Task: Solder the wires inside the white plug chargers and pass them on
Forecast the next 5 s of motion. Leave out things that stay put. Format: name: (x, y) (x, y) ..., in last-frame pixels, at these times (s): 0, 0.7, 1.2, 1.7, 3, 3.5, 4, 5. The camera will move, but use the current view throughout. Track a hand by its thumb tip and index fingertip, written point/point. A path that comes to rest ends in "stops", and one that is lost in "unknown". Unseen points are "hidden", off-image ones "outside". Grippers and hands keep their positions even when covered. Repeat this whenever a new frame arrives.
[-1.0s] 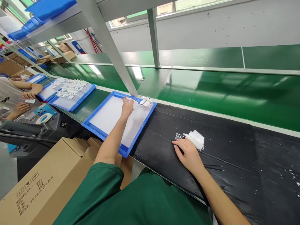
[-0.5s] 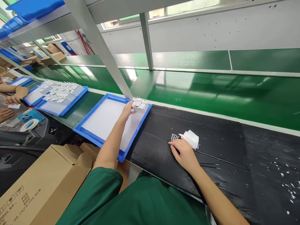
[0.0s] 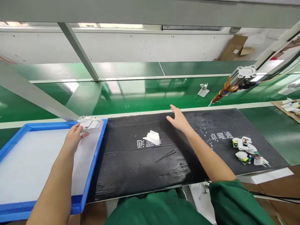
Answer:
white plug charger: (203, 91) (187, 89) (178, 88) (172, 122) (139, 142) (140, 141) (142, 143) (147, 140)
orange pen-shaped tool with blue tip: (227, 89) (227, 89) (227, 89) (227, 89) (227, 89) (210, 102) (190, 123) (167, 139)
left hand: (83, 127)/(83, 123) (83, 126)/(83, 124) (77, 124)/(73, 121) (157, 135)/(152, 112) (157, 148)/(149, 127) (153, 142)/(152, 135) (152, 139)/(153, 136) (157, 144)/(154, 133)

